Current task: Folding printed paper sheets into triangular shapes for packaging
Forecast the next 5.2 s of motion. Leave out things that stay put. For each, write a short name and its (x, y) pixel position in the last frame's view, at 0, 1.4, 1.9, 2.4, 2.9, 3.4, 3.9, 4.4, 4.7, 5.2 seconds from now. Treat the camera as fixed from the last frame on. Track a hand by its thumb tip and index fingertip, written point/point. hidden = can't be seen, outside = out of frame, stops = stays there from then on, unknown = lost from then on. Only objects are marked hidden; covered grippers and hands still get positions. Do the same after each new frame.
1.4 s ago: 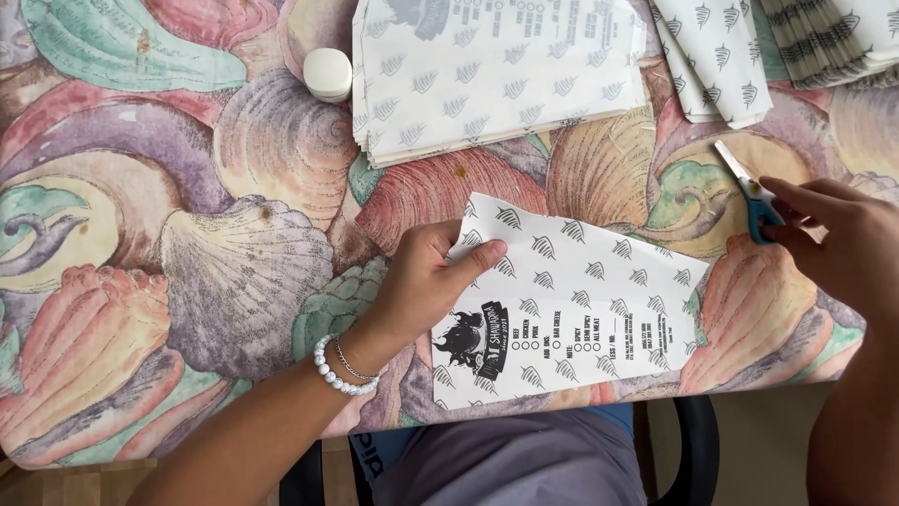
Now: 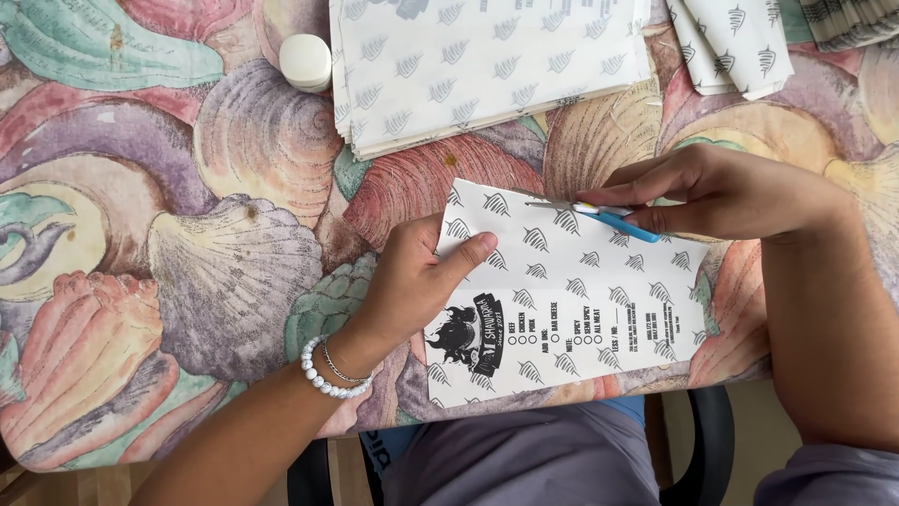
blue and white scissors: (596, 214) (763, 158) (822, 179) stops
printed paper wrapper sheet: (555, 301) (562, 303) (586, 290) (617, 337) (589, 356) (582, 321) (591, 285) (553, 310) (570, 310) (565, 290)
left hand: (491, 237)/(492, 245) (489, 238)/(495, 223) (501, 243)/(508, 235) (185, 318)/(315, 312) (437, 302)/(444, 282) (413, 312)/(423, 247) (419, 343)/(420, 316) (414, 348)/(428, 304) (393, 375)/(413, 332) (407, 354)/(407, 334)
right hand: (637, 228)/(586, 205) (779, 178)/(775, 139) (735, 313)/(807, 175) (775, 372)/(786, 329) (759, 394)/(708, 361) (711, 338)/(770, 182) (675, 293)/(696, 268) (664, 295)/(696, 289) (647, 296)/(686, 251) (642, 295)/(676, 258)

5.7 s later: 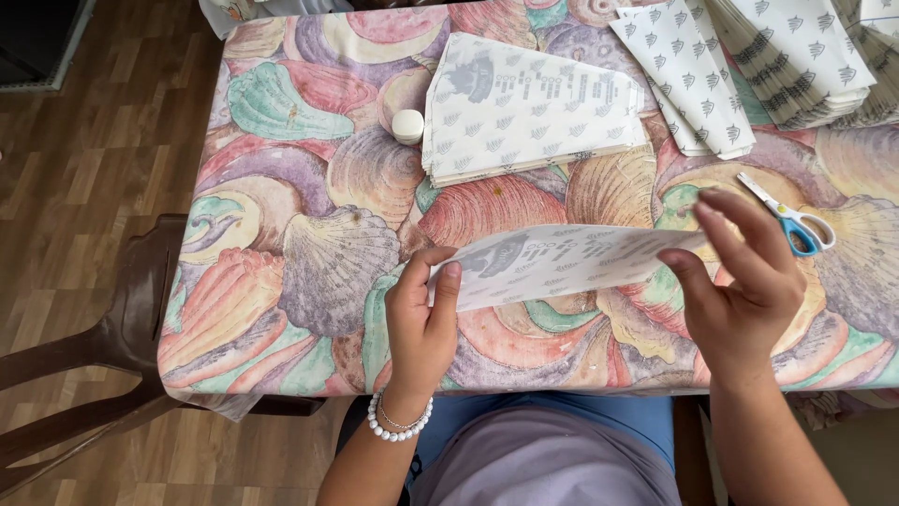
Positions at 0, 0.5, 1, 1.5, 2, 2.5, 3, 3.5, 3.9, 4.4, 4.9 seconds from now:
printed paper wrapper sheet: (562, 261) (546, 292) (550, 309) (555, 314) (551, 315) (549, 319) (550, 321) (560, 318) stops
left hand: (452, 266)/(458, 260) (454, 285)/(466, 284) (480, 238)/(487, 231) (477, 236)/(479, 237) (481, 242)/(490, 239) (486, 245)/(484, 249) (474, 241)/(476, 246) (465, 257)/(501, 253) (488, 278)/(515, 240) (496, 278)/(519, 238) (490, 280)/(528, 239)
right hand: (666, 249)/(696, 213) (613, 244)/(613, 239) (560, 238)/(552, 230) (562, 243)/(559, 240) (561, 249)/(557, 248) (552, 253)/(549, 253) (550, 257)/(529, 251) (549, 254)/(536, 254) (646, 236)/(612, 244) (669, 257)/(640, 259) (656, 257)/(659, 277)

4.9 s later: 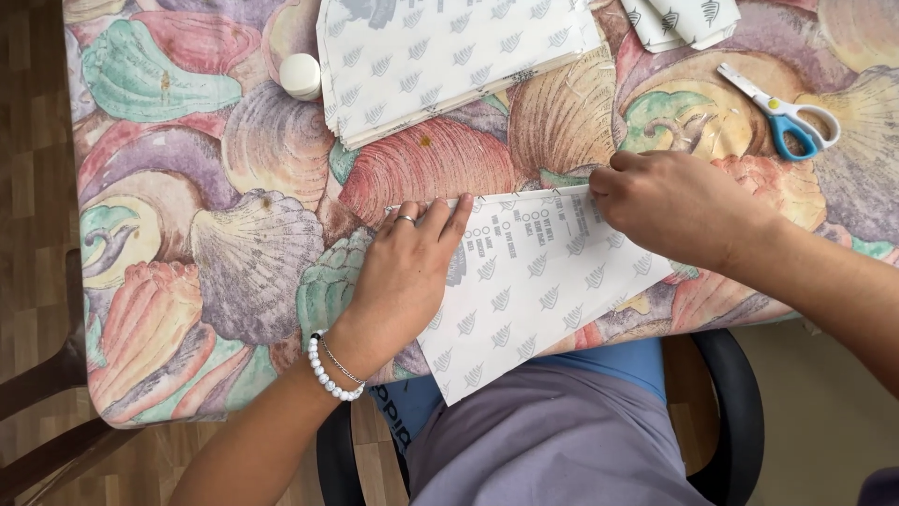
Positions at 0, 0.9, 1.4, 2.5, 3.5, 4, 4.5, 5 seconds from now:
printed paper wrapper sheet: (525, 277) (528, 278) (529, 281) (533, 277) (537, 275) (534, 274) (521, 279) (613, 210)
left hand: (433, 249)/(468, 194) (439, 239)/(481, 199) (462, 237)/(494, 184) (488, 240)/(530, 191) (513, 233)/(548, 187) (515, 225)/(551, 185) (537, 221)/(544, 176) (545, 252)/(540, 202)
right hand: (625, 188)/(631, 211) (606, 193)/(515, 187) (619, 197)/(561, 185) (617, 199)/(627, 204) (613, 203)/(578, 192) (699, 189)/(639, 182) (747, 216)/(739, 171) (665, 228)/(754, 89)

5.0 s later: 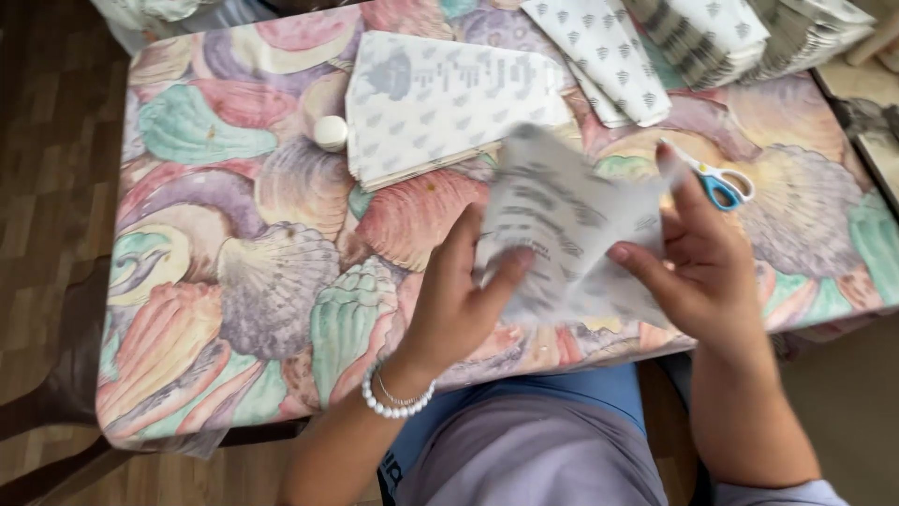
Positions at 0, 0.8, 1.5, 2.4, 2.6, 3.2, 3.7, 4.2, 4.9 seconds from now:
printed paper wrapper sheet: (576, 232) (524, 262) (555, 271) (540, 279) (539, 280) (538, 282) (535, 279) stops
left hand: (526, 253)/(522, 222) (414, 274)/(416, 274) (443, 341)/(446, 342) (445, 342)/(438, 344) (443, 344)/(440, 353) (441, 347)/(450, 341) (443, 348)/(453, 340) (443, 347)/(448, 349) (442, 341)/(451, 339)
right hand: (618, 251)/(668, 152) (482, 389)/(470, 353) (482, 393)/(475, 359) (511, 324)/(509, 327) (547, 320)/(527, 311) (599, 310)/(574, 301) (605, 306)/(579, 296) (609, 305)/(579, 296) (578, 312)/(574, 303)

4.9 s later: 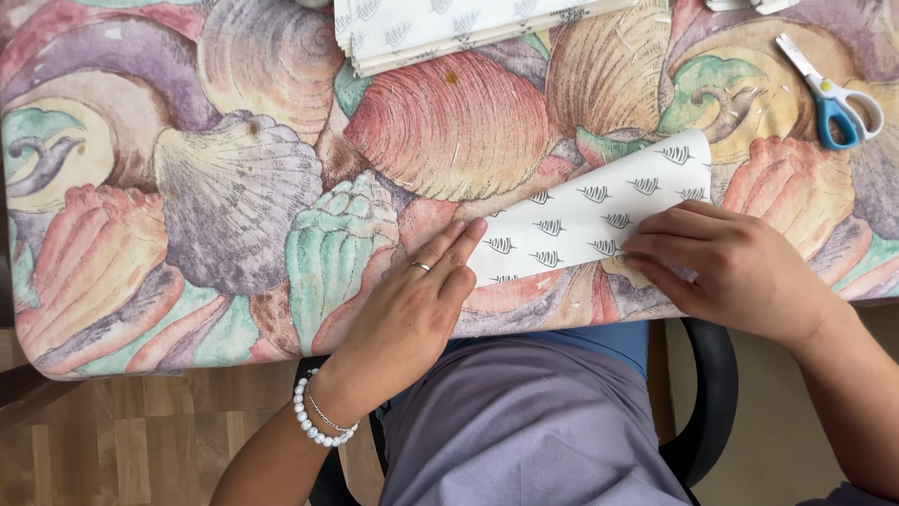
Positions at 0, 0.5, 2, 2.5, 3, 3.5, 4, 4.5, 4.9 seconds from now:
left hand: (457, 288)/(467, 285) (459, 293)/(477, 292) (481, 294)/(504, 288) (483, 287)/(504, 280) (481, 285)/(492, 276) (476, 285)/(505, 271) (483, 283)/(503, 253) (480, 283)/(491, 239) (491, 242)/(508, 198)
right hand: (631, 265)/(627, 253) (615, 272)/(628, 253) (648, 252)/(613, 250) (691, 248)/(653, 231) (521, 249)/(503, 199) (658, 160)/(668, 123) (699, 241)/(680, 233) (628, 173)/(598, 144) (679, 147)/(652, 127)

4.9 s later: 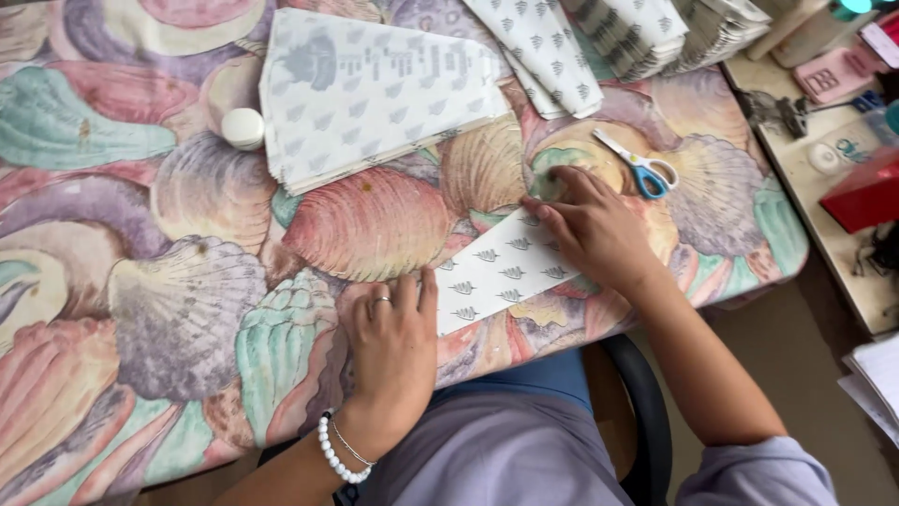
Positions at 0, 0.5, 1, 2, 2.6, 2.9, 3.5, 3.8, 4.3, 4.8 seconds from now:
printed paper wrapper sheet: (494, 270) (446, 236) (535, 16) (520, 28) stops
bunch of printed paper sheets: (377, 90) (377, 90) (377, 90) (376, 80) (379, 71) (386, 73) (381, 73) (377, 90) (440, 286) (442, 294)
left hand: (417, 307)/(425, 269) (403, 310)/(399, 307) (392, 284)/(321, 216) (281, 163)/(285, 140) (337, 169)/(337, 151) (327, 155)/(323, 173) (354, 149)/(340, 116) (358, 156)/(317, 136) (376, 280)/(375, 262) (382, 285)/(372, 271)
right hand: (543, 212)/(525, 200) (518, 309)/(530, 250) (562, 34)/(564, 11) (384, 143)/(371, 122) (401, 107)/(402, 102) (395, 131)/(375, 136) (385, 137)/(390, 127) (394, 114)/(394, 107) (498, 395)/(454, 309) (544, 276)/(583, 186)

